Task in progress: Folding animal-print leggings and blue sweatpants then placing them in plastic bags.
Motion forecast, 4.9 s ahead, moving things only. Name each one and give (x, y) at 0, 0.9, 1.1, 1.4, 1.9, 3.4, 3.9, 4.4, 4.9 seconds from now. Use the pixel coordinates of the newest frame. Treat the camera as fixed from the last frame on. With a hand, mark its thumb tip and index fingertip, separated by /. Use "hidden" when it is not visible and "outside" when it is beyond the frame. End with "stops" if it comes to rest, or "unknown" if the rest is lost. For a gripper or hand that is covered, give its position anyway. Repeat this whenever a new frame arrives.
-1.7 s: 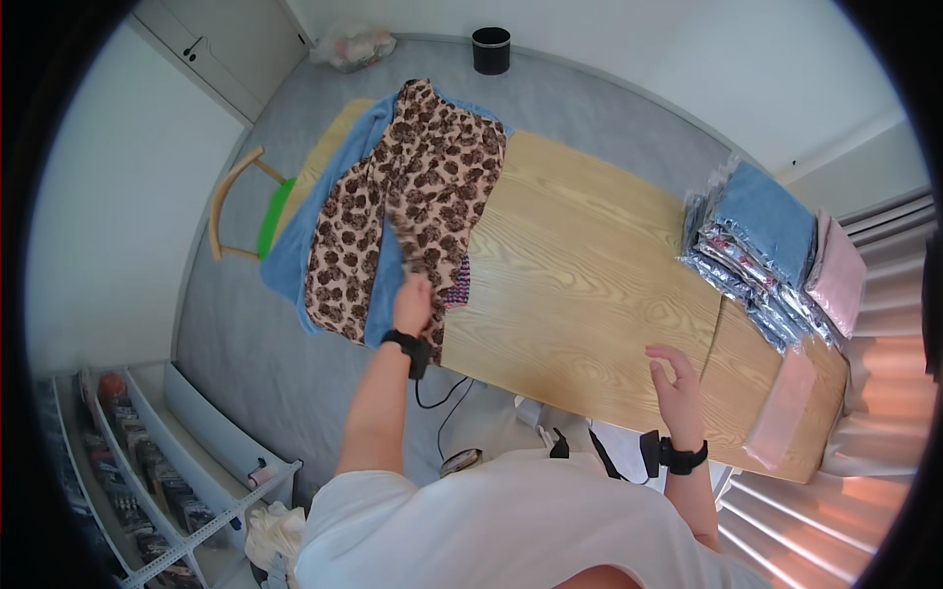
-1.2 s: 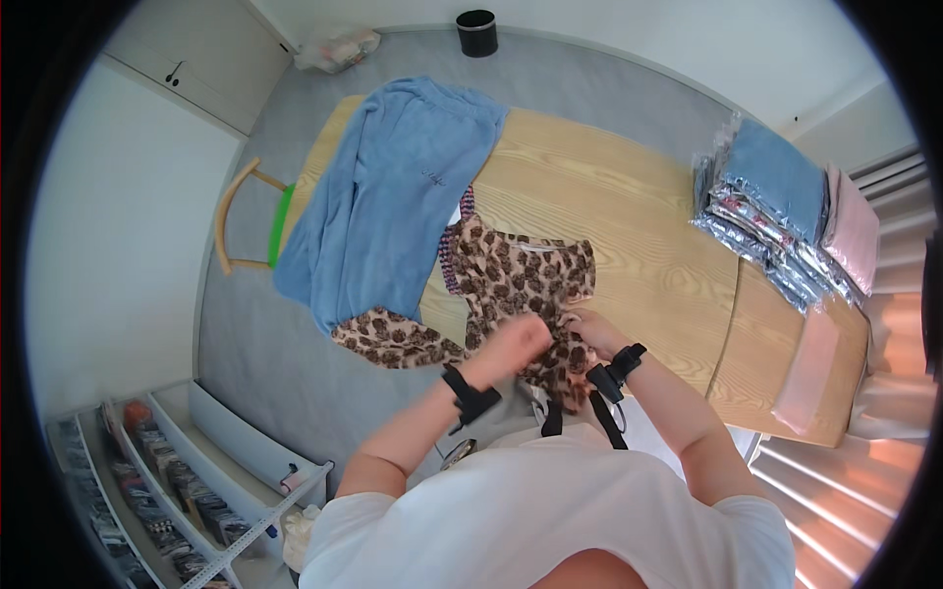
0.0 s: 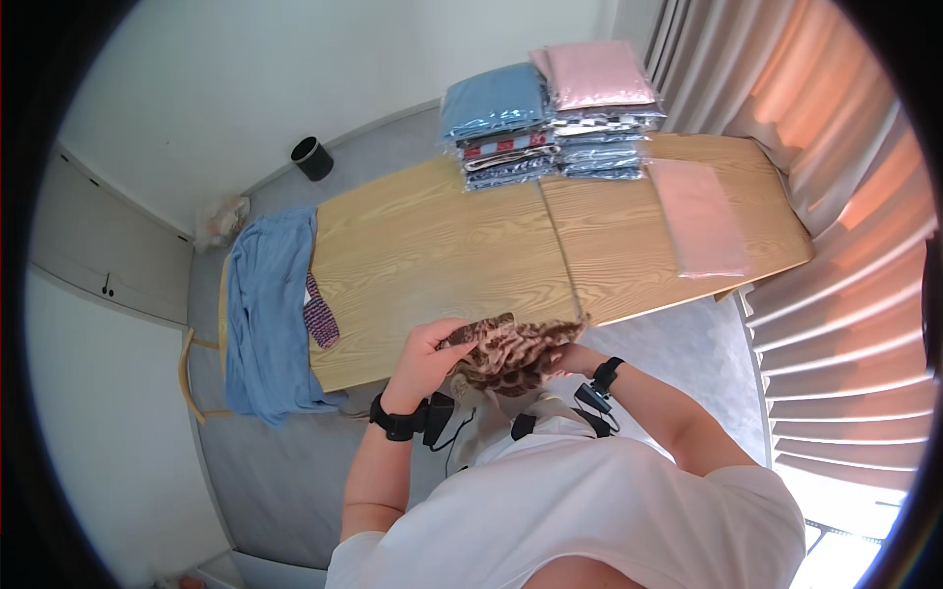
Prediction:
animal-print leggings: (516, 350) (658, 339) (658, 356) (650, 311) (656, 319) (658, 296) (656, 332) (646, 344) (636, 347)
left hand: (471, 345)/(476, 331) (554, 285)/(575, 260) (574, 317)/(576, 301) (606, 225)/(603, 229) (689, 295)/(666, 301) (706, 346)/(687, 340) (661, 357)/(659, 320) (627, 338)/(640, 314) (659, 358)/(660, 315)
right hand: (543, 374)/(549, 372) (758, 313)/(756, 303) (772, 335)/(775, 323) (752, 282)/(748, 278) (696, 290)/(694, 285) (681, 321)/(696, 304) (707, 319)/(706, 303) (711, 329)/(717, 307) (685, 334)/(688, 311)

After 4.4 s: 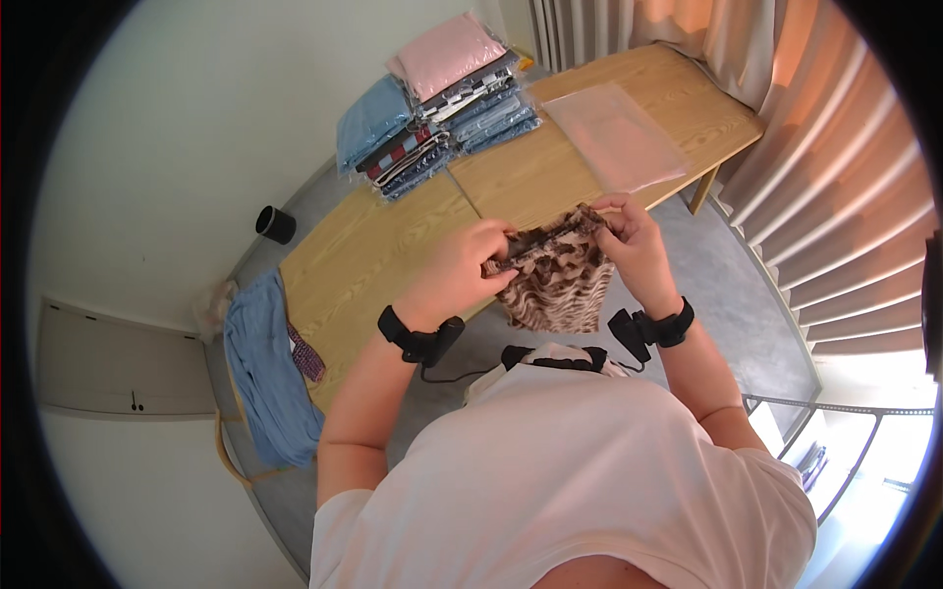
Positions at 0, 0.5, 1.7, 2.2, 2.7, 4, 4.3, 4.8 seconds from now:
animal-print leggings: (557, 275) (548, 282) (489, 270) (401, 476) (442, 306) (454, 323) (473, 309) (478, 298)
left hand: (507, 276)/(512, 249) (540, 283)/(529, 242) (163, 221)/(167, 219) unknown
right hand: (597, 233)/(594, 209) (566, 249)/(561, 225) (551, 332)/(549, 304) (536, 341)/(524, 323) (600, 304)/(597, 300) (643, 157)/(638, 142) (660, 181)/(674, 183) (620, 175)/(633, 176)

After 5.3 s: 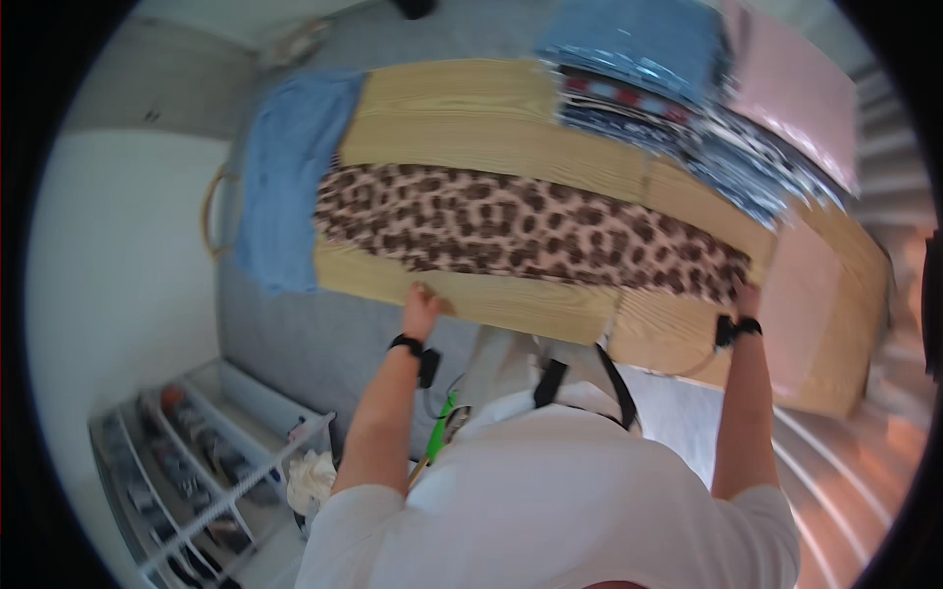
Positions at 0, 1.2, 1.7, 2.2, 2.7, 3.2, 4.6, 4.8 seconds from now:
animal-print leggings: (523, 228) (485, 233) (488, 231) (490, 241) (496, 243) (482, 241) (460, 225) (459, 224)
left hand: (427, 310)/(413, 295) (408, 285)/(396, 281) (380, 280)/(375, 283) (390, 302)/(386, 288) (410, 319)/(420, 278) (395, 294)/(402, 279) (402, 257)/(400, 254) (404, 245)/(399, 246)
right hand: (716, 280)/(721, 275) (728, 273)/(727, 282) (740, 260)/(737, 271) (732, 261)/(731, 270) (713, 271)/(714, 275) (659, 259)/(661, 248) (528, 274)/(527, 265) (527, 269)/(527, 261)

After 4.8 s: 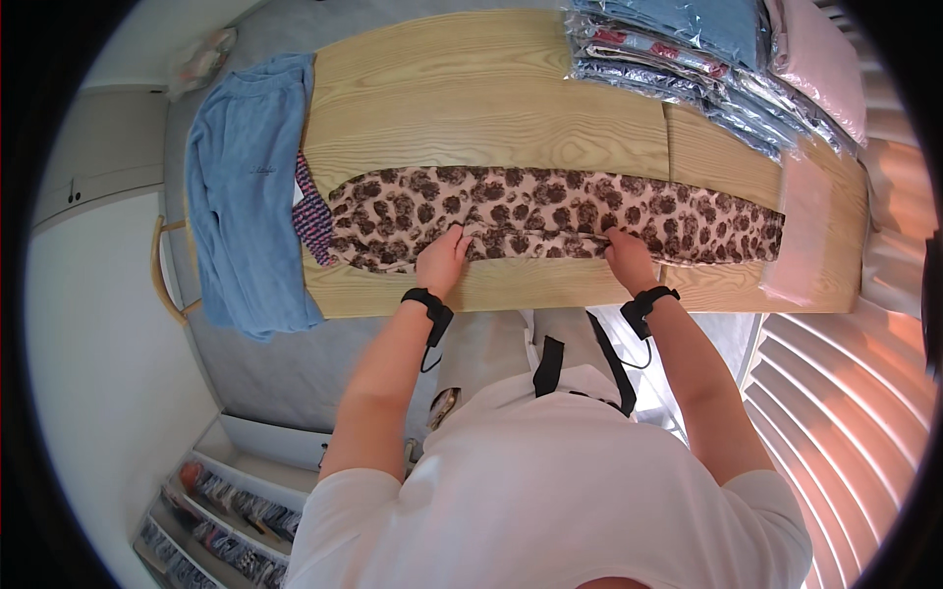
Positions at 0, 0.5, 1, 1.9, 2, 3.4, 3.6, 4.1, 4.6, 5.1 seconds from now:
animal-print leggings: (548, 214) (549, 211) (546, 210) (546, 210) (546, 210) (634, 214) (620, 211) (541, 265) (473, 219) (436, 228)
left hand: (468, 240)/(458, 241) (453, 234)/(438, 239) (373, 263)/(376, 249) (479, 221)/(471, 215) (481, 217)/(473, 211) (484, 236)/(460, 225) (493, 234)/(470, 221) (497, 221)/(486, 221) (485, 210)/(484, 218) (464, 215)/(472, 203)
right hand: (611, 249)/(609, 239) (610, 239)/(614, 231) (611, 235)/(618, 230) (610, 233)/(622, 230) (612, 233)/(624, 230) (755, 234)/(763, 235) (765, 232)/(769, 233) (681, 213)/(686, 185) (487, 281)/(478, 257) (490, 261)/(505, 238)

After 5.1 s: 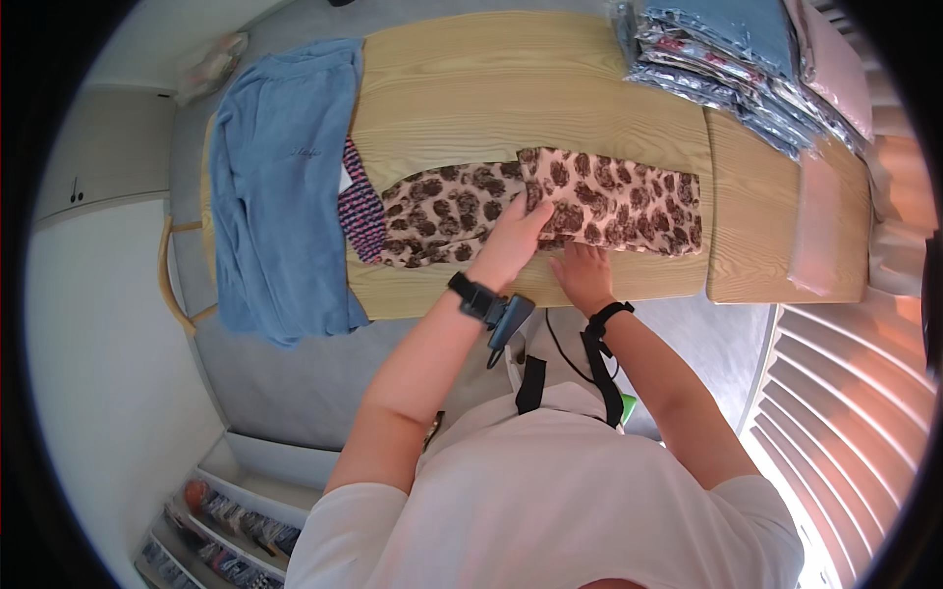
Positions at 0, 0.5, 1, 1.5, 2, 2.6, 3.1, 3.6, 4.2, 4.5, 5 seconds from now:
animal-print leggings: (560, 199) (527, 211) (531, 212) (531, 211) (525, 213) (568, 205) (592, 202) (598, 212) (606, 207) stops
left hand: (550, 203)/(553, 194) (421, 228)/(419, 230) (413, 230)/(394, 227) (405, 229)/(389, 229) (413, 232)/(397, 239) (512, 208)/(501, 186) (633, 250)/(626, 229) (541, 224)/(544, 202) (579, 261)/(592, 235) (569, 259)/(583, 233) (561, 261)/(572, 235)
right hand: (552, 261)/(566, 239) (565, 260)/(573, 260) (574, 264)/(583, 271) (683, 225)/(687, 226) (644, 214)/(660, 202) (605, 230)/(610, 214) (660, 200)/(635, 203) (651, 219)/(656, 209) (666, 222)/(676, 221) (778, 249)/(786, 247) (785, 250)/(783, 256)

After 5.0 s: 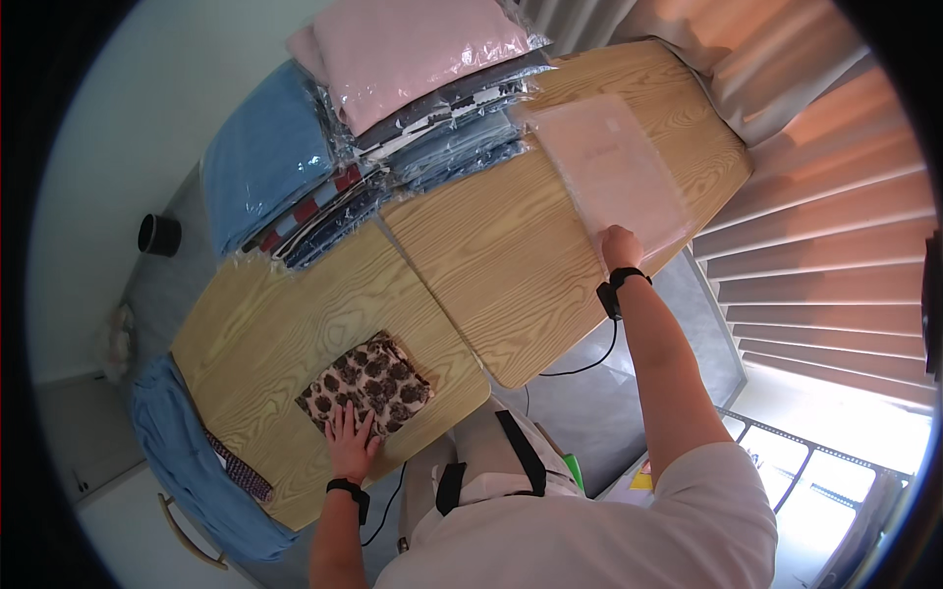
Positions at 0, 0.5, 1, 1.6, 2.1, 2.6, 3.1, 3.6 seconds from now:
animal-print leggings: (365, 387) (365, 387) (365, 387) (392, 371) (419, 357) (416, 405) (393, 422) (366, 459)
clear plastic bag: (611, 177) (595, 236) (322, 416) (272, 414) (276, 421) (257, 411) stops
left hand: (377, 438)/(371, 413) (377, 434)/(369, 406) (337, 447)/(334, 427) (265, 452)/(257, 436) (267, 446)/(258, 434) (345, 470)/(328, 450) (338, 455)/(323, 436) (340, 467)/(325, 448)
right hand: (606, 231)/(611, 237) (556, 305)/(560, 300) (360, 488)/(357, 482) (405, 381)/(412, 383) (433, 368)/(434, 348) (434, 449)/(437, 409) (410, 463)/(401, 429) (377, 497)/(358, 459)

